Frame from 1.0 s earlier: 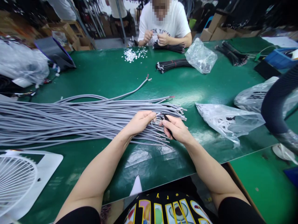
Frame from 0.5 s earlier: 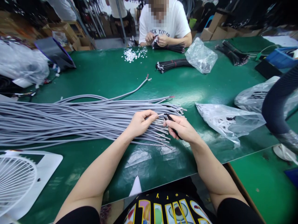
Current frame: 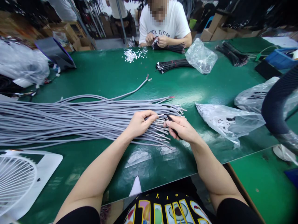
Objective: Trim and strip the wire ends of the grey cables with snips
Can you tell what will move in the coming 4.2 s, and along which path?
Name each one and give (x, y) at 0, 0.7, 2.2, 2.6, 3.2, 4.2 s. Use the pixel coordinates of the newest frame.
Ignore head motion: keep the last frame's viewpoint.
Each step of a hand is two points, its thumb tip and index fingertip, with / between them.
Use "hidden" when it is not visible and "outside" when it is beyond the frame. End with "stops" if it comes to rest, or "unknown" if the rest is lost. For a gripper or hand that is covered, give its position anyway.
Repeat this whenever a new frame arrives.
grey cable: (158, 116) (158, 116) (159, 124) (159, 125) (160, 120) (159, 124)
left hand: (158, 116)/(158, 119) (158, 116)/(158, 119) (160, 124)/(154, 130) (160, 125)/(153, 131) (160, 119)/(160, 121) (161, 129)/(159, 132)

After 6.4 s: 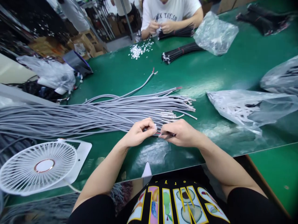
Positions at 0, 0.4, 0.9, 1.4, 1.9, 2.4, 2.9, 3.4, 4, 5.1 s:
black snips: (168, 134) (162, 140) (153, 145) (152, 145) (151, 145) (158, 137) (263, 111) (240, 115) (166, 111) (167, 110)
grey cable: (155, 131) (147, 142) (146, 144) (146, 145) (145, 145) (146, 143) (144, 144) (155, 113) (150, 115) (152, 114)
left hand: (157, 130)/(155, 132) (149, 143)/(149, 145) (147, 143)/(147, 144) (147, 142)/(147, 144) (147, 142)/(147, 145) (150, 142)/(147, 145) (149, 149)/(150, 147) (160, 118)/(157, 116) (155, 117)/(151, 117) (154, 114)/(151, 113)
right hand: (160, 136)/(165, 136) (158, 143)/(153, 139) (155, 148)/(151, 144) (153, 148)/(150, 145) (152, 148)/(149, 146) (147, 144)/(147, 138) (244, 110)/(242, 114) (224, 110)/(222, 115) (153, 114)/(155, 115) (156, 113)/(157, 114)

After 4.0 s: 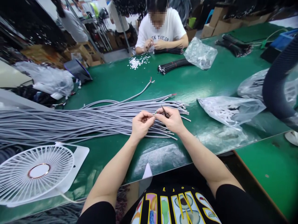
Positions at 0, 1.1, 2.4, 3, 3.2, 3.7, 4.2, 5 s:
black snips: (165, 113) (166, 112) (163, 112) (165, 111) (163, 119) (161, 119) (159, 121) (154, 124)
grey cable: (152, 116) (153, 116) (153, 120) (150, 116) (147, 115) (150, 117) (152, 120) (148, 125)
left hand: (157, 117)/(152, 118) (155, 115)/(152, 115) (157, 122)/(153, 120) (153, 119)/(155, 114) (151, 117)/(152, 113) (153, 119)/(154, 116) (153, 122)/(155, 121) (153, 118)/(153, 119)
right hand: (154, 115)/(156, 116) (157, 114)/(157, 116) (154, 114)/(156, 117) (159, 114)/(157, 112) (159, 120)/(154, 112) (156, 120)/(153, 113) (155, 123)/(151, 117) (153, 126)/(150, 122)

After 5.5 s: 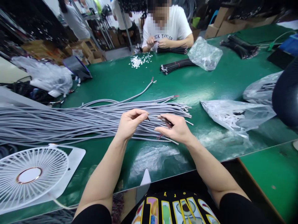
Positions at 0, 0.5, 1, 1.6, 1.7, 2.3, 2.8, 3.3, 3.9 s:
black snips: (166, 121) (240, 130) (201, 135) (165, 122) (168, 123) (165, 118) (190, 103) (198, 101) (201, 99)
grey cable: (151, 133) (157, 134) (155, 131) (151, 127) (152, 127) (155, 121) (151, 108) (149, 85) (147, 88)
left hand: (149, 115)/(148, 115) (157, 132)/(158, 128) (156, 131)/(157, 129) (151, 129)/(152, 127) (152, 129)/(153, 129) (157, 122)/(157, 123) (151, 111)/(151, 111) (148, 90)/(147, 87) (151, 103)/(151, 104)
right hand: (153, 128)/(155, 122) (226, 124)/(225, 125) (189, 132)/(185, 131) (157, 127)/(156, 130) (159, 127)/(161, 131) (157, 122)/(160, 112) (178, 104)/(177, 103) (187, 100)/(186, 100) (192, 97)/(189, 100)

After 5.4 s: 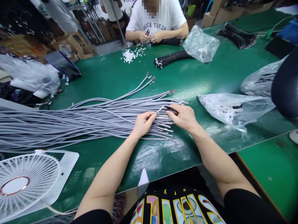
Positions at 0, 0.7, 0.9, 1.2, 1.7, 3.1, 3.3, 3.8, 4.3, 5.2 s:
black snips: (172, 110) (172, 109) (170, 111) (170, 111) (171, 110) (167, 112) (167, 113) (167, 114) (167, 116) (176, 106)
right hand: (167, 111)/(166, 109) (166, 111)/(167, 112) (165, 111)/(167, 113) (165, 111)/(167, 114) (164, 112)/(168, 114) (161, 112)/(166, 115) (160, 113)/(165, 116) (160, 115)/(166, 118) (161, 116)/(167, 120) (167, 108)/(172, 113)

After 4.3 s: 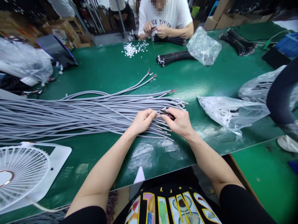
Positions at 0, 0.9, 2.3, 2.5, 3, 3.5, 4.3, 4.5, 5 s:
black snips: (168, 114) (178, 106) (170, 114) (170, 114) (169, 114) (166, 113) (174, 114) (172, 115) (170, 110)
left hand: (157, 111)/(156, 119) (158, 112)/(157, 119) (160, 116)/(157, 116) (159, 116)/(160, 118) (158, 115)/(158, 114) (156, 114)/(155, 110) (159, 116)/(157, 113) (159, 116)/(158, 112) (160, 118)/(158, 116)
right hand: (162, 114)/(167, 118) (170, 107)/(174, 112) (167, 115)/(170, 116) (166, 115)/(169, 116) (164, 115)/(168, 117) (161, 115)/(164, 115) (170, 115)/(173, 116) (168, 115)/(171, 117) (166, 111)/(171, 116)

